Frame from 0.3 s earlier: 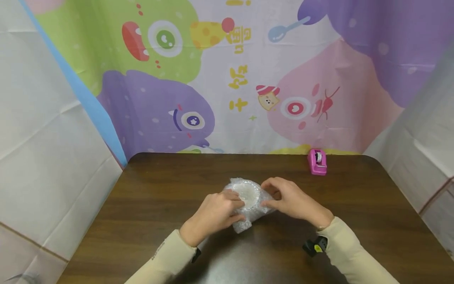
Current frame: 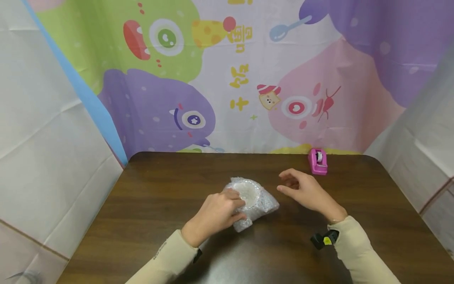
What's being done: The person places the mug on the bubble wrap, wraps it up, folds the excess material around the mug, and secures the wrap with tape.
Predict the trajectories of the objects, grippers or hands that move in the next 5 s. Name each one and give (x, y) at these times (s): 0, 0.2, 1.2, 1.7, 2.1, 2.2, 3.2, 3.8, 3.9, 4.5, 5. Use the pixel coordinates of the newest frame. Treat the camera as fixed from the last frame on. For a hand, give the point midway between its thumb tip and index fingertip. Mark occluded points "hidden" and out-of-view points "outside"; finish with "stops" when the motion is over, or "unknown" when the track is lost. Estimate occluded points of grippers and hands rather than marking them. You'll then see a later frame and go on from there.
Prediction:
right hand: (274, 181) (285, 175) (324, 160) (326, 156) unknown

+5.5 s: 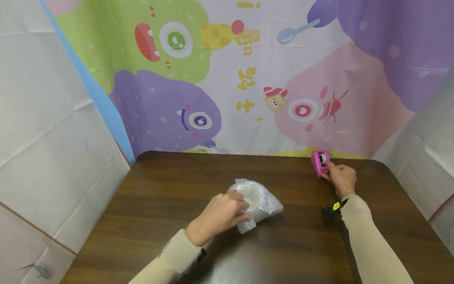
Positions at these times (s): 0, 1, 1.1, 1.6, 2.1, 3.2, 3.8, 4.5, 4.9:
piece of clear tape: hidden hidden hidden (330, 175) (326, 173) (301, 174) (264, 191) (254, 204) (253, 203)
right hand: (320, 164) (321, 167) (321, 168) (322, 172) (320, 174) (295, 174) (265, 191) (256, 211) (255, 212)

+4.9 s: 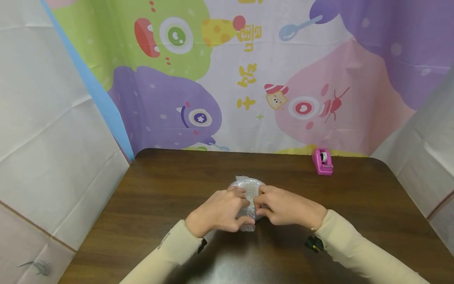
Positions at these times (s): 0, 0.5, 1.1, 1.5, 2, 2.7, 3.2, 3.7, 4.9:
right hand: (255, 209) (257, 207) (262, 203) (262, 199) (262, 199) (262, 197) (263, 194) (255, 200) (254, 202)

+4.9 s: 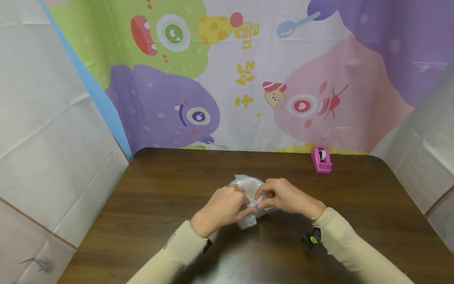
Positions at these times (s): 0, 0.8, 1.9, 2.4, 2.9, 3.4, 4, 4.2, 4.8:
left hand: (247, 207) (246, 207) (237, 185) (238, 184) (239, 183) (242, 181) (234, 187) (233, 192) (238, 195)
right hand: (253, 200) (255, 196) (260, 184) (261, 188) (262, 196) (260, 202) (263, 184) (258, 181) (251, 182)

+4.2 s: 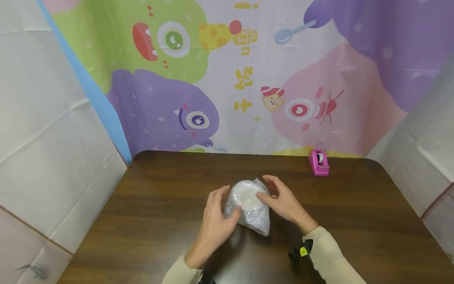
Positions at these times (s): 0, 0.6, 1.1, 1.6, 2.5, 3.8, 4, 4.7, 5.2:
bubble-wrapped white mug: (249, 204) (248, 204) (248, 203) (247, 202) (249, 203) (247, 209) (246, 209) (245, 208) (234, 202)
left hand: (232, 194) (237, 198) (236, 192) (236, 188) (241, 204) (228, 203) (228, 204) (228, 202) (216, 197)
right hand: (256, 183) (250, 184) (253, 187) (256, 192) (254, 177) (259, 207) (256, 212) (253, 211) (242, 204)

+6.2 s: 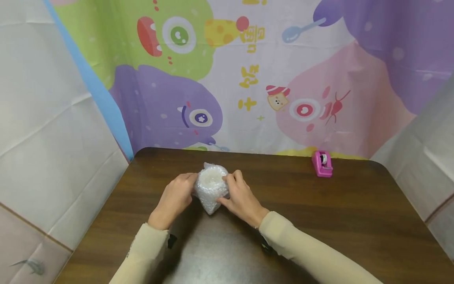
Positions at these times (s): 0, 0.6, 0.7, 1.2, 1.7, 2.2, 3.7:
bubble-wrapped white mug: (211, 186) (202, 177) (199, 176) (193, 171) (189, 166) (186, 163) (184, 159)
left hand: (192, 180) (184, 172) (182, 170) (176, 165) (173, 161) (171, 159) (176, 159)
right hand: (218, 188) (209, 178) (207, 176) (200, 170) (197, 167) (193, 163) (188, 163)

